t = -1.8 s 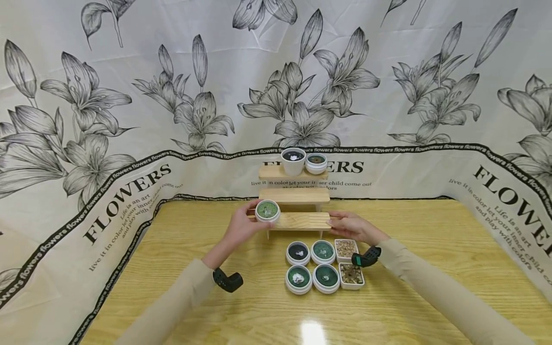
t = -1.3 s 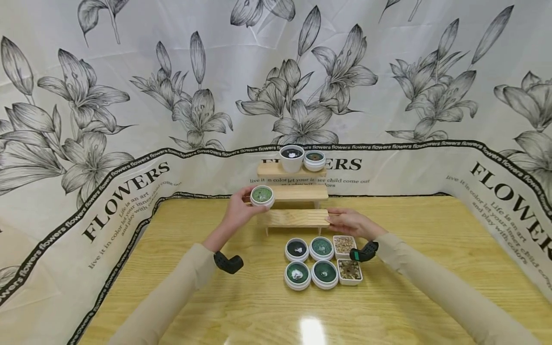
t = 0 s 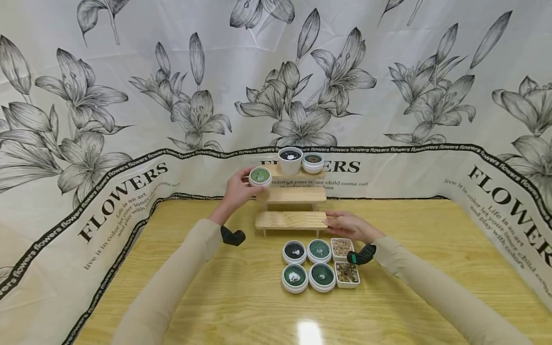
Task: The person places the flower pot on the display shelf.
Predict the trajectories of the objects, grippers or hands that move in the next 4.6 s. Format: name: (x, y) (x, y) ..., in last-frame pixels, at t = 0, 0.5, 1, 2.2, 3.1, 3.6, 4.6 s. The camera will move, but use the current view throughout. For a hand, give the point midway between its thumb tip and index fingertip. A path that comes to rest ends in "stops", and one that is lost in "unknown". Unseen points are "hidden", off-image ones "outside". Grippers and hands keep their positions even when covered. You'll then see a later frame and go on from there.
white pot with light green top: (260, 177) (262, 171) (264, 167) (267, 164) stops
left hand: (269, 178) (272, 171) (274, 167) (276, 164) (276, 163) (274, 163) (266, 187)

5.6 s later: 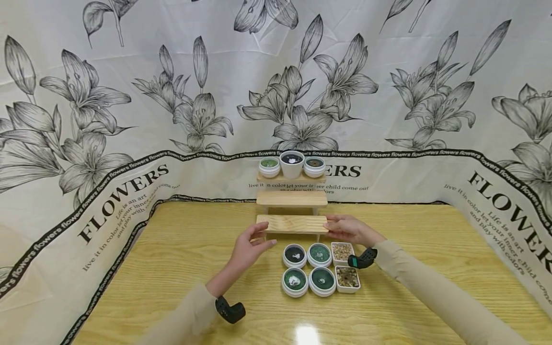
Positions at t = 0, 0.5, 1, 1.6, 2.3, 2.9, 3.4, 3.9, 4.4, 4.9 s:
white pot with dark green top: (295, 282) (295, 282) (295, 282) (295, 282) (295, 282) (294, 282) (293, 279) (293, 269) (297, 256) (303, 246)
left hand: (280, 231) (291, 248) (299, 265) (307, 276) (305, 282) (305, 282) (302, 279) (303, 269) (307, 257) (312, 246)

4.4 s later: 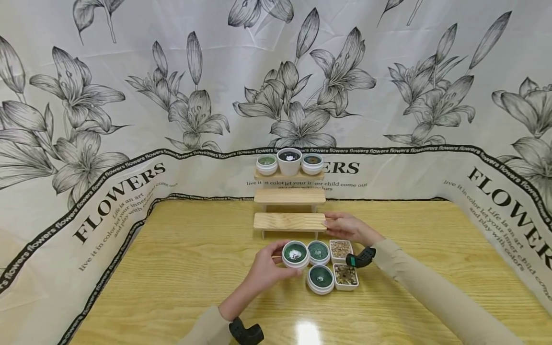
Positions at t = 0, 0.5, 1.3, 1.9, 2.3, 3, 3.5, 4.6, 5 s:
white pot with dark green top: (295, 254) (301, 244) (308, 223) (310, 207) (308, 201) (310, 194) (311, 192) stops
left hand: (305, 255) (310, 244) (318, 223) (319, 208) (317, 201) (319, 195) (320, 192) stops

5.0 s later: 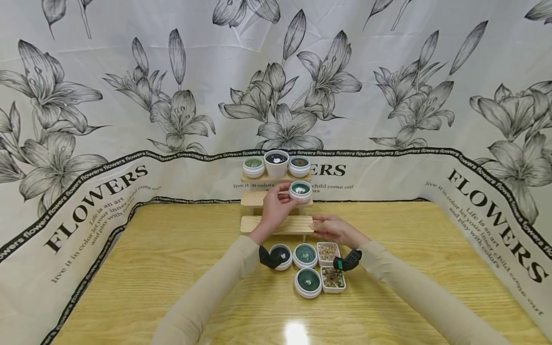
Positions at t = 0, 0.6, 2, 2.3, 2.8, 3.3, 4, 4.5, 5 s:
left hand: (305, 192) (302, 195) (288, 238) (287, 245) (286, 252) (288, 254) (290, 255) (290, 255) (286, 250)

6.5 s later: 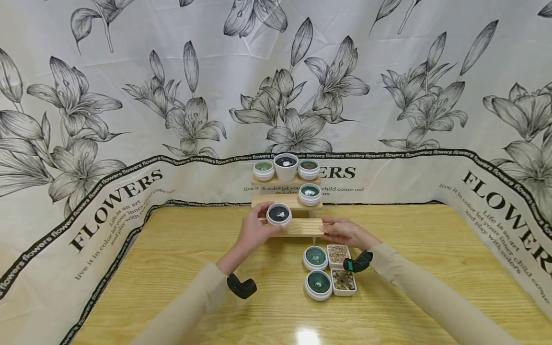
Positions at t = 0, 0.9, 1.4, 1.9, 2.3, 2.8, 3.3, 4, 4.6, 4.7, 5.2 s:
white pot with dark navy top: (279, 216) (280, 197) (281, 197) (283, 196) stops
left hand: (288, 215) (290, 197) (292, 196) (291, 196) (292, 196) (293, 195) (289, 196) (287, 211) (296, 231) (297, 233) (303, 249)

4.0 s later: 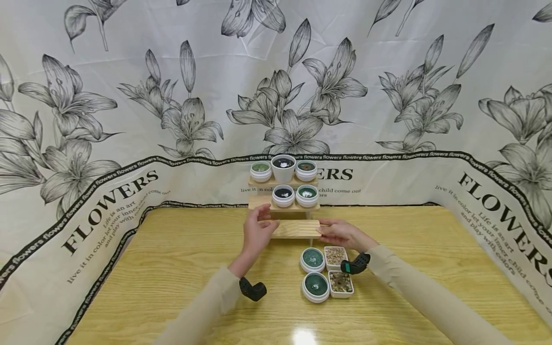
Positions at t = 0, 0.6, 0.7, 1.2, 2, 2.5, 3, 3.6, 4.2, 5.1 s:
white pot with dark green top: (316, 287) (316, 287) (316, 287) (316, 287) (316, 287) (316, 287) (316, 287) (316, 286) (313, 288) (288, 267)
left hand: (284, 212) (293, 233) (294, 235) (300, 250) (312, 270) (320, 277) (324, 283) (324, 286) (322, 286) (297, 266)

